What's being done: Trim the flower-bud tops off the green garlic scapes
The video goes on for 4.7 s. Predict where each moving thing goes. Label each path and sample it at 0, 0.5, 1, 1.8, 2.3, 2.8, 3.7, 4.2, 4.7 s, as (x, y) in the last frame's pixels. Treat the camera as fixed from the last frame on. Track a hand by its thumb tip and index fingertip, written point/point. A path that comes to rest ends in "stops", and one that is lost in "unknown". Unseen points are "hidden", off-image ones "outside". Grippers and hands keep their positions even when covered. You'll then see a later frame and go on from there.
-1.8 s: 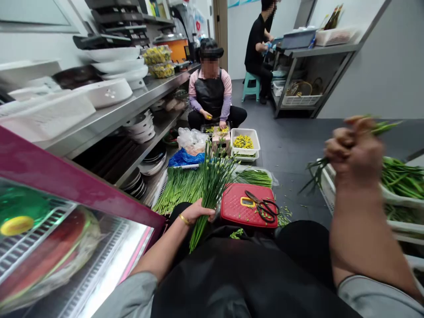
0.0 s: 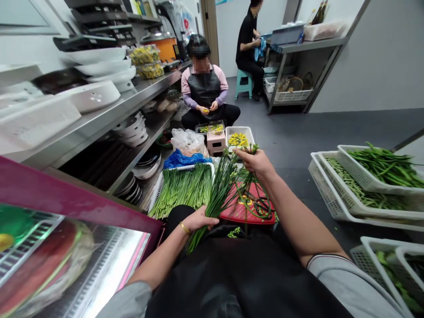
bunch of green garlic scapes: (215, 200) (206, 201) (199, 191) (214, 207) (216, 209) (213, 206) (203, 199) (218, 209) (201, 191)
bunch of green garlic scapes: (248, 172) (281, 162) (323, 148) (256, 168) (254, 171) (288, 156) (264, 166) (251, 171) (268, 162)
left hand: (220, 222)/(214, 222) (210, 216)/(209, 213) (208, 201)/(205, 202) (215, 230)/(216, 225) (215, 236)/(216, 230) (215, 231)/(216, 225) (205, 220)/(205, 217) (215, 236)/(217, 230) (209, 210)/(209, 206)

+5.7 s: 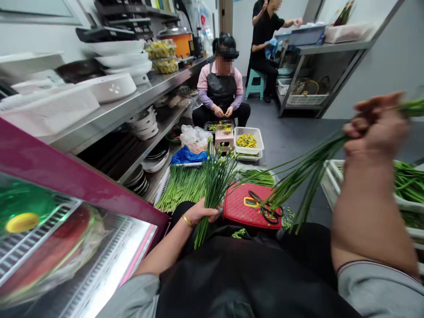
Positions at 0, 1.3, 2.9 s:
bunch of green garlic scapes: (213, 194) (216, 196) (220, 185)
bunch of green garlic scapes: (328, 150) (279, 166) (278, 166)
left hand: (218, 212)/(220, 207) (225, 209)/(223, 208) (222, 200)/(222, 196)
right hand: (385, 86)/(367, 110) (269, 132)/(268, 136) (281, 131)/(277, 139)

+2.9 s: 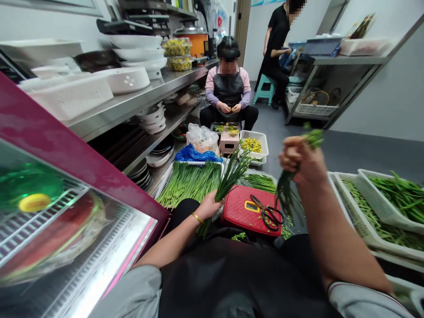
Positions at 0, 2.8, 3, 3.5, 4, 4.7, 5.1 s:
bunch of green garlic scapes: (225, 185) (224, 152) (233, 157) (232, 170) (226, 177) (233, 191) (237, 192)
bunch of green garlic scapes: (291, 172) (298, 200) (261, 205) (254, 217) (281, 197) (287, 190) (279, 196)
left hand: (225, 201)/(225, 197) (234, 168)/(228, 170) (244, 174)/(237, 175) (243, 190)/(240, 190) (236, 196)/(230, 199) (242, 212)/(238, 212) (244, 211)/(243, 213)
right hand: (301, 137)/(292, 145) (268, 182)/(265, 179) (237, 190)/(245, 195) (228, 199)/(235, 208) (264, 177)/(261, 176) (275, 166)/(275, 167) (264, 176)/(264, 176)

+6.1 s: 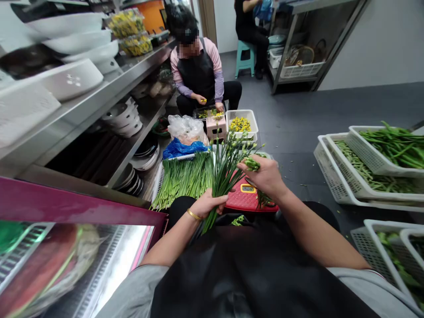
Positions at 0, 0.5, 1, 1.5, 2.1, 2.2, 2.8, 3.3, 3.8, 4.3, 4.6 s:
bunch of green garlic scapes: (221, 182) (221, 185) (219, 183) (220, 185) (218, 183) (219, 185) (220, 186) (219, 190) (213, 189) (218, 188) (218, 189)
bunch of green garlic scapes: (258, 181) (260, 180) (278, 173) (267, 172) (256, 176) (253, 178) (253, 177) (253, 178) (255, 183) (268, 174) (264, 174)
left hand: (230, 196)/(235, 191) (230, 200)/(234, 193) (223, 195)/(235, 193) (223, 201)/(236, 196) (227, 195)/(230, 194) (228, 197)/(230, 197) (228, 199)/(227, 202) (228, 206)/(222, 210) (223, 199)/(218, 205) (226, 202)/(219, 208) (226, 203)/(221, 208)
right hand: (239, 164)/(246, 170) (238, 163)/(246, 169) (256, 150)/(258, 152) (245, 152)/(257, 158) (234, 162)/(239, 163) (228, 163)/(234, 166) (233, 160)/(236, 162) (232, 166)/(237, 166) (233, 165)/(247, 171) (244, 151)/(248, 149) (241, 152)/(250, 158)

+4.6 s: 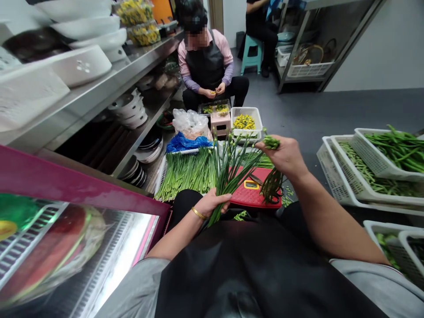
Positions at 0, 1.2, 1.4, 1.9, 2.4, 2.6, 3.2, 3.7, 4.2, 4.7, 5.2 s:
bunch of green garlic scapes: (226, 181) (228, 181) (227, 180) (229, 181) (229, 182) (228, 180) (232, 184) (231, 184) (234, 182) (235, 181) (235, 177)
bunch of green garlic scapes: (274, 168) (257, 176) (267, 168) (266, 168) (266, 163) (269, 163) (263, 161) (259, 172) (277, 161) (261, 180) (316, 161)
left hand: (234, 195)/(227, 201) (236, 195)/(227, 203) (235, 197)/(226, 205) (235, 195)/(225, 203) (234, 199)/(226, 205) (231, 194)/(227, 203) (234, 200)/(229, 206) (236, 197)/(230, 202) (237, 198)/(234, 199) (238, 198)/(236, 195) unknown
right hand: (252, 145)/(260, 152) (237, 159)/(242, 162) (250, 148)/(251, 149) (244, 151)/(246, 148) (245, 145)/(258, 153) (247, 146)/(256, 148) (243, 141)/(248, 146) (239, 155)/(246, 160) (260, 139)/(268, 141) (240, 158)/(252, 166) (337, 112)/(333, 130)

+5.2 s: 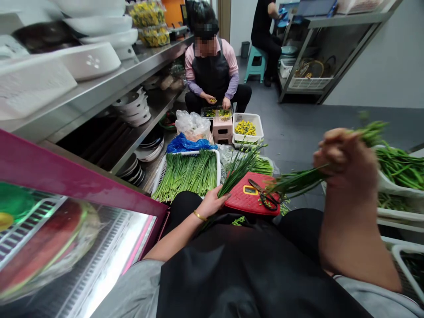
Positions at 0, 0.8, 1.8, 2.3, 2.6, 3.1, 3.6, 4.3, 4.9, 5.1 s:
bunch of green garlic scapes: (237, 181) (237, 174) (236, 180) (236, 181) (236, 182) (237, 183) (221, 151) (227, 158) (237, 160) (234, 155)
bunch of green garlic scapes: (323, 170) (271, 171) (266, 178) (263, 181) (261, 181) (270, 175) (277, 195) (238, 170) (250, 161) (243, 155)
right hand: (347, 124)/(340, 141) (260, 146)/(266, 151) (247, 160)/(248, 156) (243, 162)/(245, 161) (242, 164)/(244, 165) (254, 152)/(260, 156) (267, 164)/(256, 174) (241, 119)/(238, 130) (257, 114)/(252, 120) (293, 132)/(300, 112)

